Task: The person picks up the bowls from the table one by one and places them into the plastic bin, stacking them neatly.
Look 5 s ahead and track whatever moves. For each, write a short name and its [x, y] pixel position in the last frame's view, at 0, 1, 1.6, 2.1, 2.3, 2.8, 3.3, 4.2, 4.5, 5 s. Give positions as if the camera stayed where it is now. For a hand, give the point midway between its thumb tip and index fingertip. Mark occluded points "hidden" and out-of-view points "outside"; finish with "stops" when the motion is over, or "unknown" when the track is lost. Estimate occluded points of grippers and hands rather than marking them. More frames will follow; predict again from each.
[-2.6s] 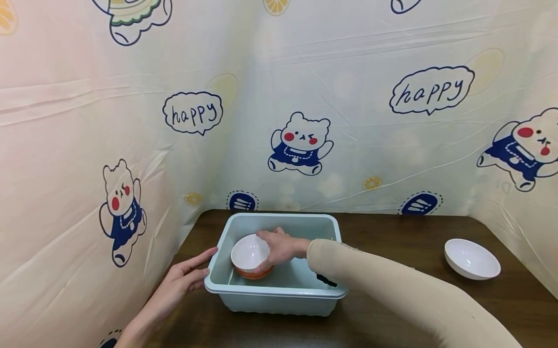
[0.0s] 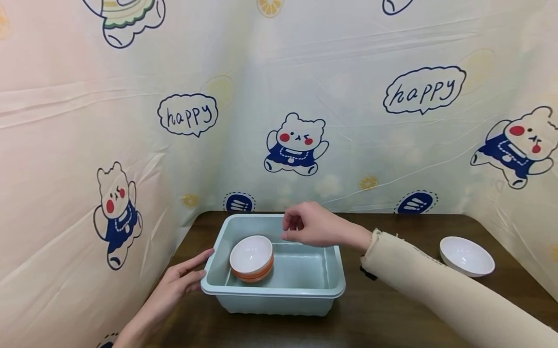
right hand: [276, 237] [338, 267] [360, 284] [399, 266] [414, 261] [450, 255] [462, 256] [466, 253] [463, 255] [459, 254]

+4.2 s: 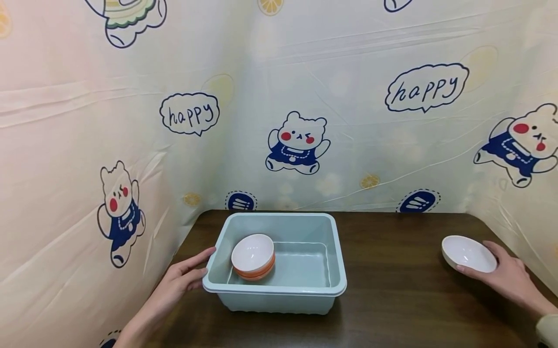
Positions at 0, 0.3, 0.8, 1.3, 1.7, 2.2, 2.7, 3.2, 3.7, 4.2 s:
white bowl: [469, 255] [465, 256] [464, 256] [462, 255] [449, 250] [425, 242] [396, 235] [379, 230] [357, 223] [322, 214]
right hand: [469, 252] [465, 254] [461, 253] [462, 250] [447, 247] [422, 240] [393, 231] [375, 227] [353, 219] [318, 210]

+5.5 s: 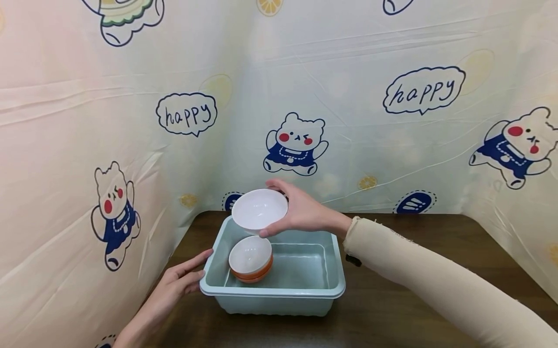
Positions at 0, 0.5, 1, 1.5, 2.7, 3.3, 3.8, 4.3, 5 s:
white bowl: [260, 211] [243, 212] [240, 216] [240, 224] [245, 242] [245, 249] [246, 250] stops
right hand: [254, 206] [238, 207] [234, 212] [234, 218] [238, 237] [240, 245] [239, 247] [240, 250] [240, 253]

